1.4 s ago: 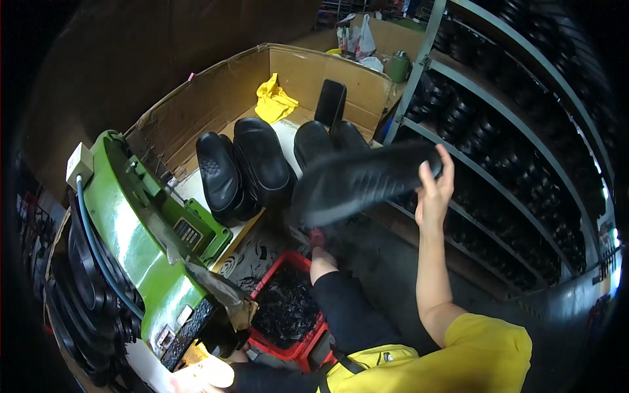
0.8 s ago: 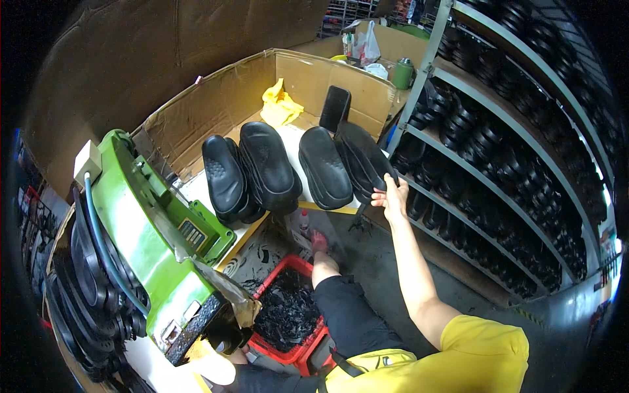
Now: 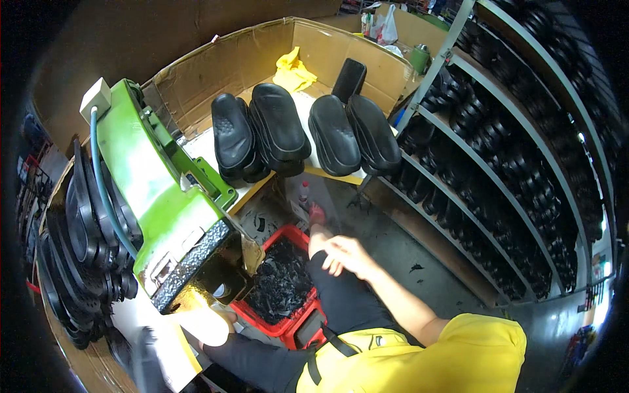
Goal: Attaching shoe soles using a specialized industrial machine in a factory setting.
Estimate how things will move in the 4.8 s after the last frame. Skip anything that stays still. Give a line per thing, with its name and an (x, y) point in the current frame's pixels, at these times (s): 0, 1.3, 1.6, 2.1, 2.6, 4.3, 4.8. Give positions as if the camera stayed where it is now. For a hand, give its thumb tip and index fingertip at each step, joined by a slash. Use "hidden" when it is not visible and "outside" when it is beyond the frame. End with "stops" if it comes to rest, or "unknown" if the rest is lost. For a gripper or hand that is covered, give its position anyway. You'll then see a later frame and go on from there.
black rubber shoe sole: (149, 364) (313, 308) (325, 296) (288, 294) (310, 276) (315, 300) (324, 272)
left hand: outside (265, 290)/(259, 299) (264, 298)/(242, 299) (251, 320)/(232, 310) (287, 294)/(258, 278) (272, 297)/(262, 293) (273, 294)/(273, 298)
right hand: (330, 246)/(324, 246) (349, 324)/(340, 311) (371, 284)/(372, 265) (329, 229)/(335, 212) (351, 196)/(354, 186) (361, 303)/(355, 288) (351, 208)/(352, 190)

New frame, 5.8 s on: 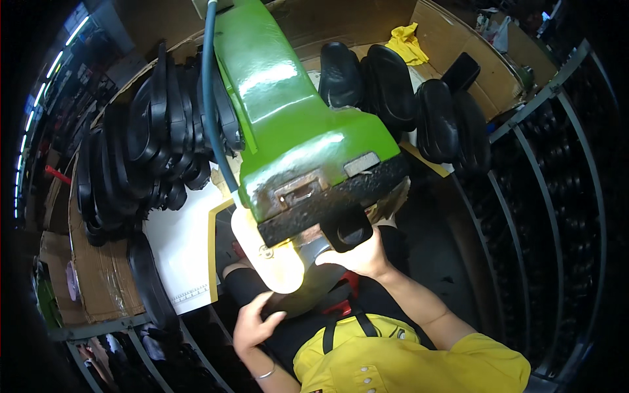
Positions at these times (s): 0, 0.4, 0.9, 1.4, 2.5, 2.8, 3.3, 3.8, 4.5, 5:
black rubber shoe sole: (310, 285) (335, 282) (340, 281) (361, 278) (332, 269) (329, 264) (349, 244) (291, 287) (292, 282) (305, 280)
left hand: (283, 312)/(273, 289) (327, 251)/(319, 243) (329, 260)/(316, 248) (315, 262)/(303, 257) (272, 286)/(258, 270) (274, 287)/(261, 277) (284, 274)/(270, 261) (238, 318)/(231, 298) (258, 311)/(263, 304) (305, 286)/(283, 264)
right hand: (318, 258)/(334, 230) (354, 256)/(364, 232) (347, 271)/(355, 247) (396, 295)/(400, 281) (367, 271)/(382, 251) (370, 255)/(379, 241) (408, 211)/(408, 209) (334, 248)/(331, 235) (337, 234)/(318, 234) (325, 275)/(318, 248)

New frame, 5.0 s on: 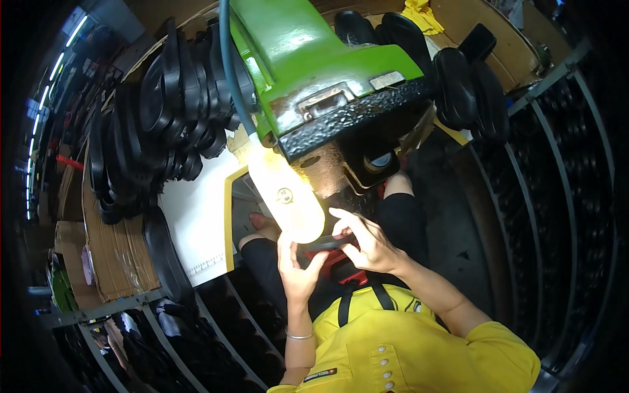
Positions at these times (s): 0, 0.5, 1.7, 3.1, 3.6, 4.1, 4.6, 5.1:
black rubber shoe sole: (322, 246) (355, 238) (354, 241) (364, 238) (369, 233) (371, 242) (359, 253) (364, 231)
left hand: (322, 253)/(300, 230) (352, 227)/(343, 221) (333, 236)/(322, 234) (337, 237)/(320, 232) (359, 229)/(341, 221) (360, 198)/(321, 174) (319, 217)/(297, 202) (362, 237)/(337, 229)
right hand: (343, 240)/(336, 210) (362, 265)/(354, 243) (378, 260)/(374, 241) (397, 249)/(396, 232) (380, 258)/(379, 241) (379, 280)/(376, 257) (384, 290)/(380, 273) (371, 257)/(365, 237)

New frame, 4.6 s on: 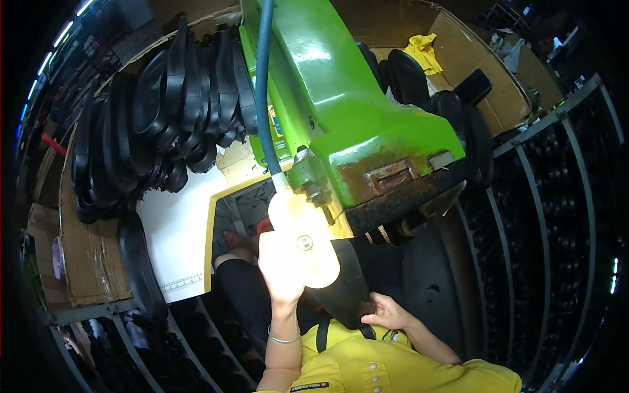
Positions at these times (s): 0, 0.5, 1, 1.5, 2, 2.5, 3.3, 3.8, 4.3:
black rubber shoe sole: (340, 283) (345, 262) (392, 235) (493, 125) (465, 131) (448, 130) (457, 121) stops
black rubber shoe sole: (141, 265) (141, 265) (141, 265) (141, 265) (141, 265) (186, 262) (336, 288) (349, 279) (357, 269)
left hand: (314, 250)/(293, 233) (350, 270)/(328, 262) (334, 273)/(325, 261) (142, 280)/(126, 289) (164, 283)/(135, 283) (175, 326)/(138, 308) (276, 301)/(264, 253) (328, 264)/(322, 251) (360, 250)/(351, 249)
right hand: (363, 319)/(359, 304) (349, 287)/(345, 267) (390, 271)/(390, 260) (512, 177)/(516, 159) (495, 91)/(491, 91) (445, 94)/(448, 86) (376, 286)/(375, 253) (368, 299)/(364, 287) (355, 308)/(350, 294)

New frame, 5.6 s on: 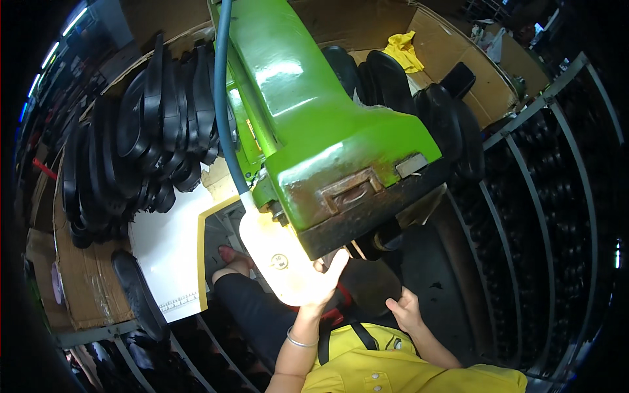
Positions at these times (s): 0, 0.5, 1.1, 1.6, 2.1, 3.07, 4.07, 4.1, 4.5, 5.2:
black rubber shoe sole: (366, 280) (393, 266) (363, 268) (369, 261) (325, 286) (338, 275) (361, 280) (365, 279) (379, 257) (282, 302)
left hand: (343, 257)/(339, 251) (332, 264)/(321, 247) (316, 278)/(305, 259) (336, 274)/(317, 251) (269, 297)/(260, 280) (336, 258)/(328, 248) (313, 258)/(300, 248) (314, 259)/(301, 249) (318, 270)/(304, 255) (240, 322)/(224, 307)
right hand: (387, 301)/(387, 287) (439, 264)/(446, 250) (425, 202)/(430, 188) (431, 190)/(439, 183) (385, 229)/(390, 210) (360, 232)/(369, 221) (409, 296)/(409, 282) (416, 289)/(416, 274) (428, 211)/(427, 199) (327, 264)/(345, 205)

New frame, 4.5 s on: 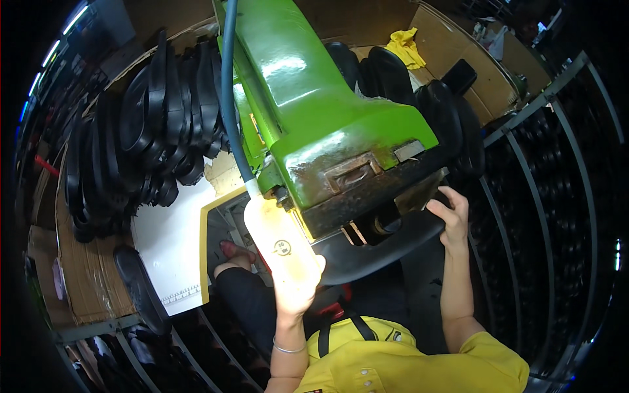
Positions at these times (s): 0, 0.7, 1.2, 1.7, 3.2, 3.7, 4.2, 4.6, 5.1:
black rubber shoe sole: (378, 251) (283, 294) (337, 276) (335, 286) (447, 112) stops
black rubber shoe sole: (142, 289) (142, 289) (142, 289) (142, 289) (325, 284) (355, 264) (374, 268) (392, 240) (356, 256)
left hand: (319, 263)/(305, 248) (241, 315)/(225, 301) (335, 283)/(320, 260) (315, 269)/(308, 259) (310, 312)/(271, 271) (351, 238)/(340, 232) (334, 246)/(325, 240) (340, 249)/(327, 239) (313, 275)/(295, 254)
right hand: (428, 205)/(427, 194) (327, 256)/(345, 198) (331, 250)/(356, 227) (324, 248)/(349, 233) (371, 268)/(366, 252) (363, 304)/(360, 289) (416, 285)/(419, 269) (445, 221)/(451, 205) (403, 180)/(405, 162)

